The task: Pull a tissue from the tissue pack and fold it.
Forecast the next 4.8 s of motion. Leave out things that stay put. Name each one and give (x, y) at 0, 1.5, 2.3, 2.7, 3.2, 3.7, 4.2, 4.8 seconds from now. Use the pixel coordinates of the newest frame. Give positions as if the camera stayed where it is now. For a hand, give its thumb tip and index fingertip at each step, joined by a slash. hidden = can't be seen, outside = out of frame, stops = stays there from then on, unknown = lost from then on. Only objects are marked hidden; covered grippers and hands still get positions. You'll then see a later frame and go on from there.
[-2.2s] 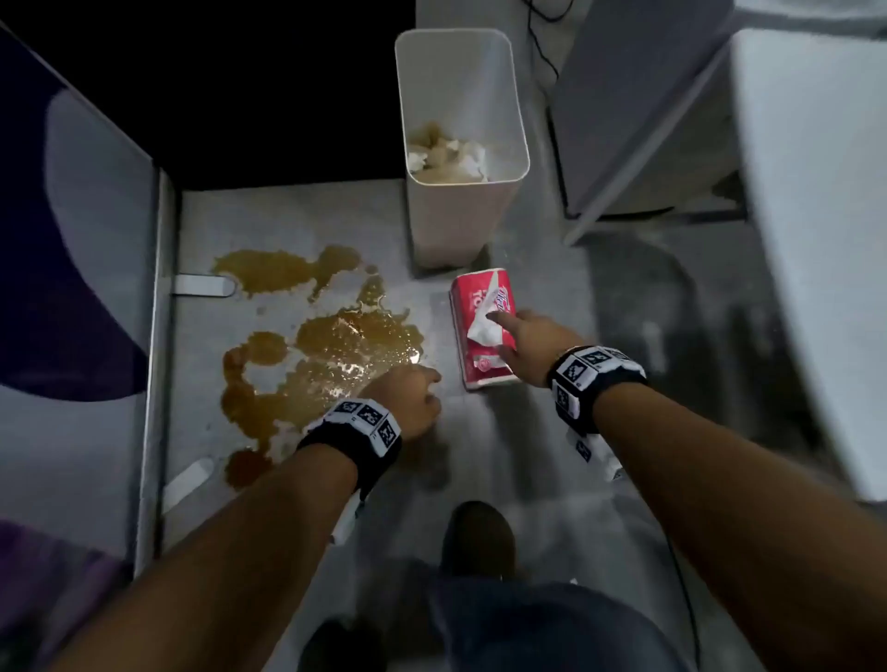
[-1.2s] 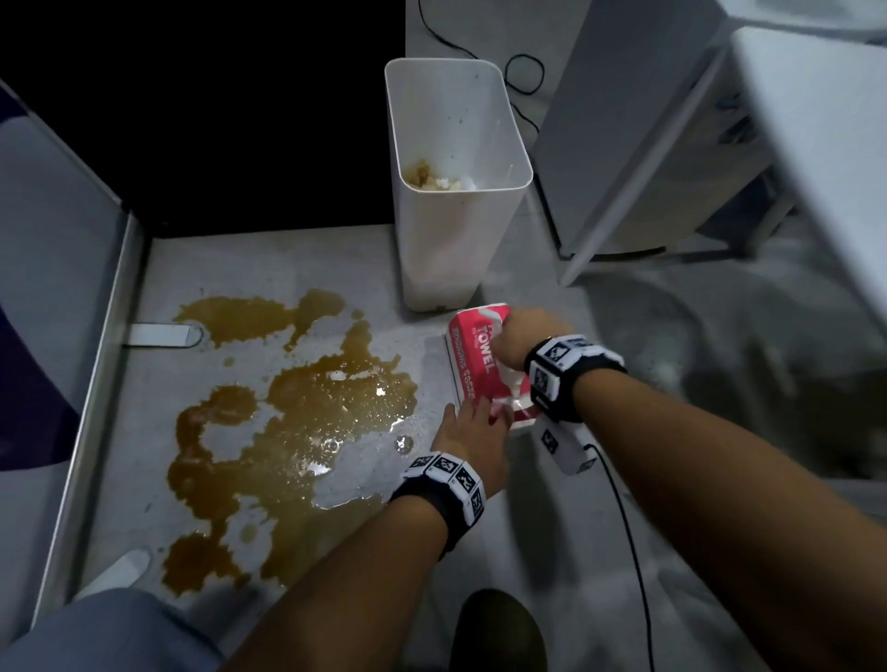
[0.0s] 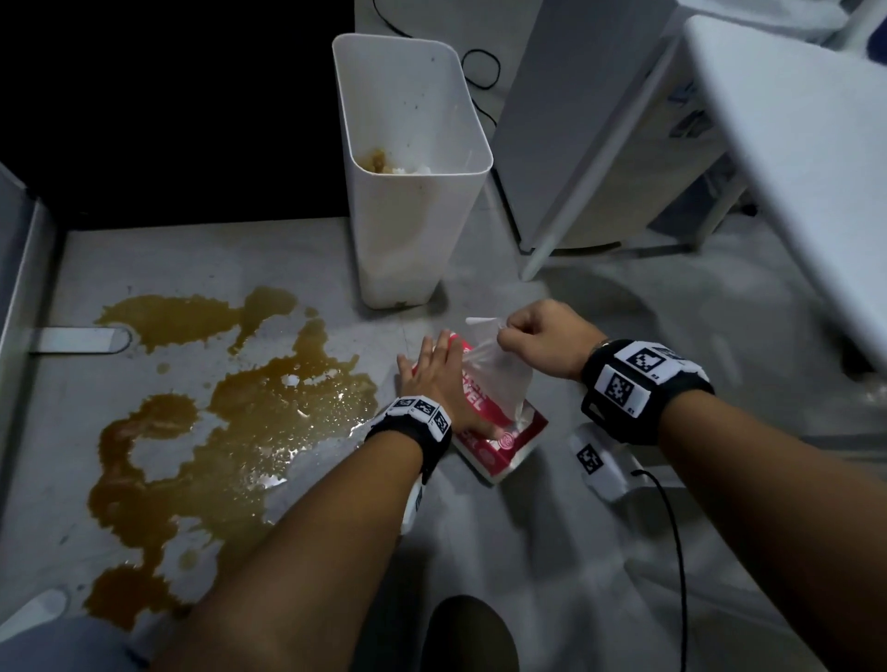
red paper towel pack: (488, 412) (499, 429) (494, 409) stops
white tissue sheet: (496, 367) (537, 334) (423, 378) (332, 312) (196, 409) (235, 523) (237, 403) (272, 385)
left hand: (506, 435)/(457, 337) (458, 399)/(434, 340) (383, 330)/(402, 310) (225, 303)/(239, 281) outside/(6, 357) (200, 505)/(216, 467) (160, 405)/(187, 402) (201, 406)/(161, 332)
right hand: (503, 335)/(533, 352) (600, 273)/(599, 303) (466, 267)/(495, 287) (417, 299)/(432, 280) (379, 302)/(350, 321) (302, 371)/(286, 336) (288, 390)/(276, 376) (277, 400)/(272, 371)

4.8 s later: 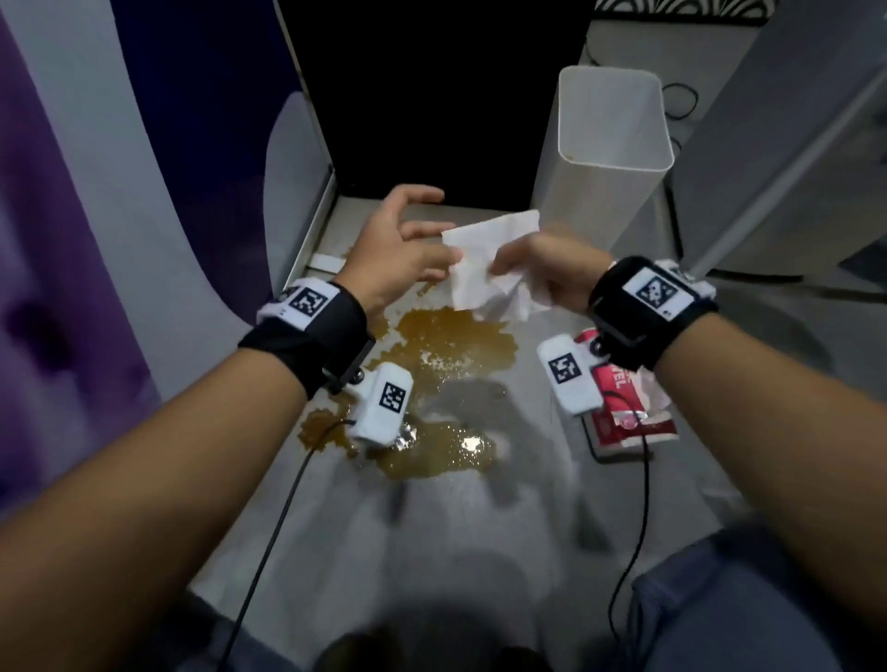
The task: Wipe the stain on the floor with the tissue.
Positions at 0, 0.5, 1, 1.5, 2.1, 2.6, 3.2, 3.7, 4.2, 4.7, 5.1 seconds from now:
white tissue sheet: (492, 263) (528, 455) (504, 449) (456, 432) (393, 401) (394, 405) (401, 446) (411, 448) (424, 442) (432, 456) (356, 397)
left hand: (455, 261)/(445, 216) (342, 438)/(338, 420) (324, 490)/(313, 463) (330, 504)/(291, 468) (335, 519)/(282, 457) stops
right hand: (489, 277)/(484, 267) (519, 499)/(519, 451) (492, 476)/(493, 439) (430, 449)/(438, 415) (368, 419)/(377, 388) (377, 433)/(375, 402) (388, 475)/(380, 452) (438, 422)/(440, 416) (417, 469)/(403, 437) (402, 478)/(411, 443) (334, 427)/(338, 396)

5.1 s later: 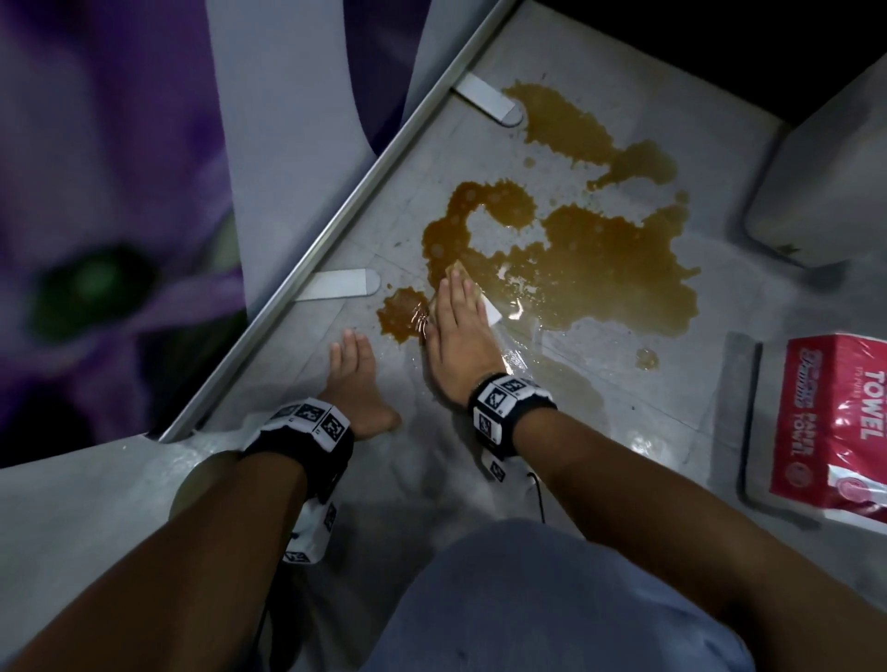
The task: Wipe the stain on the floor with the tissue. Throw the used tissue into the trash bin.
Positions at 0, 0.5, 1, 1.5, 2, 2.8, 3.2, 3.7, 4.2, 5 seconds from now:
white tissue sheet: (468, 298) (445, 312) (530, 311) (527, 300) (556, 249) (556, 299) (669, 271) outside outside hidden
left hand: (399, 423)/(356, 337) (396, 423)/(358, 338) (389, 422)/(360, 335) (390, 423)/(359, 335) (415, 413)/(360, 335) (408, 414)/(362, 332) (435, 351)/(415, 351) (700, 171)/(678, 172) outside outside/(878, 173)
right hand: (431, 325)/(445, 286) (425, 357)/(413, 318) (532, 345)/(511, 306) (539, 333)/(517, 294) (575, 256)/(566, 230) (566, 311)/(549, 292) (693, 271)/(657, 261) outside outside outside

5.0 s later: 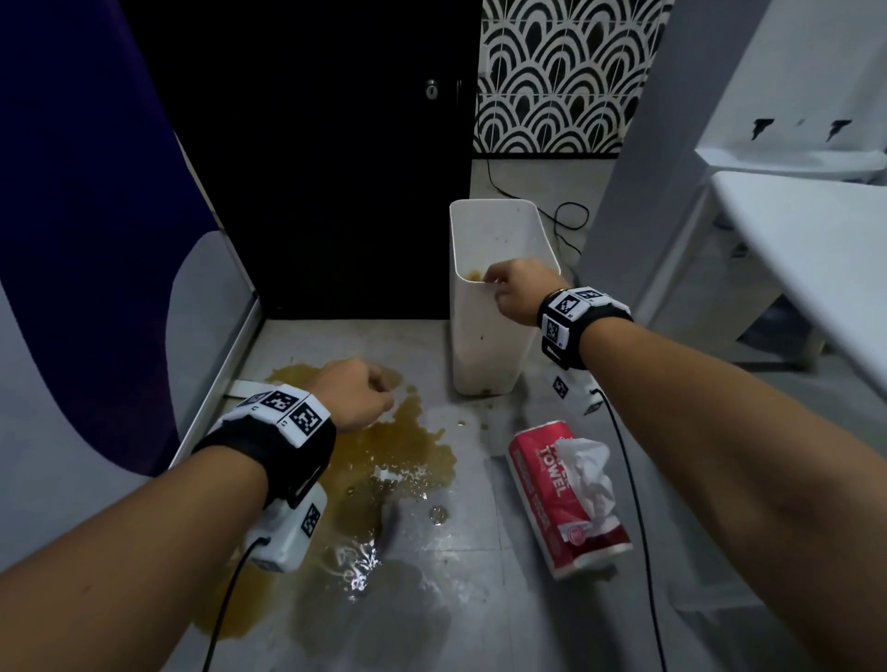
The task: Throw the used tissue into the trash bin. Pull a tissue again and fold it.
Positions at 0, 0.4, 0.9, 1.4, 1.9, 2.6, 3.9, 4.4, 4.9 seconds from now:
red paper towel pack: (567, 499) (567, 499) (567, 499) (567, 499) (573, 489) (586, 502) (591, 521) (596, 532) (597, 528)
white tissue sheet: (588, 479) (588, 479) (588, 479) (579, 467) (590, 481) (605, 486) (601, 491) (613, 488) (614, 486)
left hand: (392, 393)/(391, 391) (386, 403)/(386, 400) (397, 414)/(399, 412) (429, 487)/(433, 482) (572, 587)/(589, 525) (618, 576)/(573, 472) (624, 568)/(584, 455) (629, 578)/(583, 456) (622, 575)/(585, 454)
right hand: (507, 292)/(486, 287) (502, 297)/(478, 292) (513, 299)/(502, 284) (590, 455)/(599, 470) (599, 447)/(598, 458) (605, 449)/(610, 454) (610, 478)/(614, 474) (633, 477)/(637, 485) (637, 467)/(639, 473)

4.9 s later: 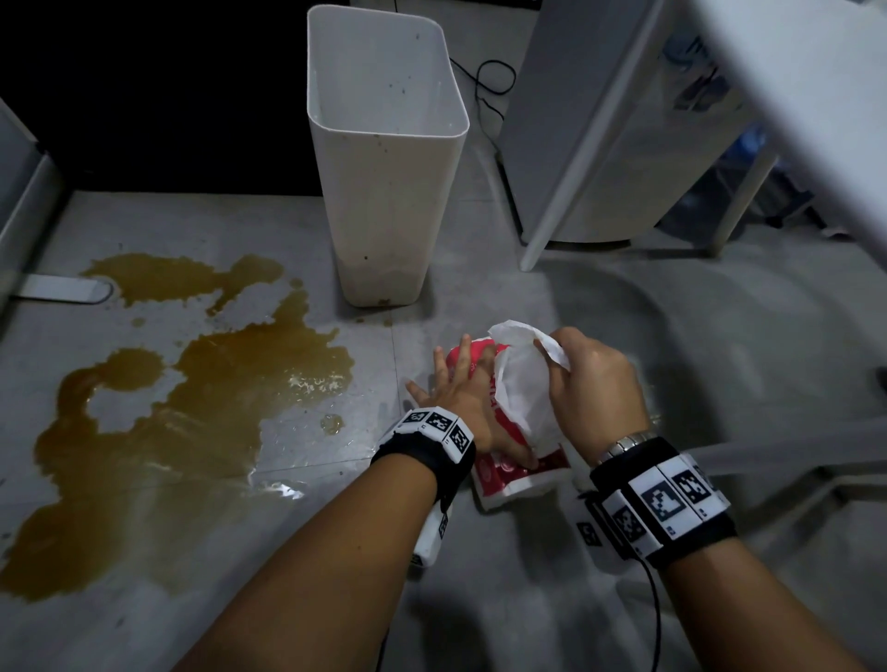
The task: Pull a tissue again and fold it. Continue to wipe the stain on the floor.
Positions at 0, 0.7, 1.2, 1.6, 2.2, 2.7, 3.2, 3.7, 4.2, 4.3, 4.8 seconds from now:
red paper towel pack: (506, 423) (480, 410) stops
white tissue sheet: (527, 377) (575, 273) (275, 342) (95, 387) (144, 537) (226, 546) (340, 415) (381, 330) (315, 362) (317, 384) (309, 468)
left hand: (530, 468)/(498, 345) (492, 405)/(451, 333) (241, 338)/(251, 319) (48, 413)/(57, 395) (168, 491)/(172, 487) (181, 528)/(208, 520) (186, 529)/(202, 507) outside outside outside outside
right hand: (553, 354)/(555, 361) (611, 219)/(610, 268) (377, 272)/(377, 282) (297, 345)/(264, 339) (195, 395)/(220, 346) (279, 480)/(255, 483) (357, 421)/(364, 417) (371, 338)/(382, 316) (323, 385)/(321, 359) (322, 415)/(319, 385) (305, 500)/(308, 462)

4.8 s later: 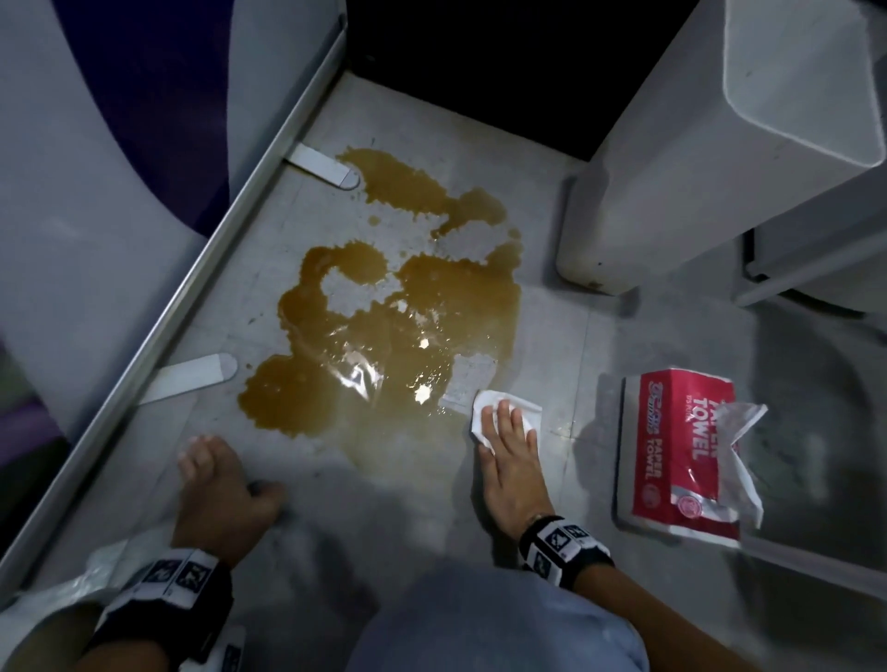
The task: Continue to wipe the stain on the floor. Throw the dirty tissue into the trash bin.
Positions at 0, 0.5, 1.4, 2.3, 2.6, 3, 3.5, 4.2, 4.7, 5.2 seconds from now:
white tissue sheet: (506, 418) (462, 479) (336, 387) (401, 323) (409, 315) (458, 273) (394, 271) (318, 285) (371, 323) (434, 311)
left hand: (272, 494)/(216, 448) (268, 486)/(211, 435) (264, 485)/(207, 435) (258, 494)/(211, 434) (258, 494)/(210, 434) (267, 492)/(208, 434) (263, 497)/(210, 434) (267, 502)/(212, 435) (264, 497)/(211, 432) (247, 475)/(226, 462)
right hand: (490, 444)/(488, 408) (437, 509)/(444, 462) (312, 417)/(313, 375) (398, 328)/(415, 292) (417, 329)/(407, 311) (467, 283)/(461, 271) (408, 295)/(392, 252) (324, 317)/(290, 273) (401, 323)/(377, 311) (442, 332)/(438, 311)

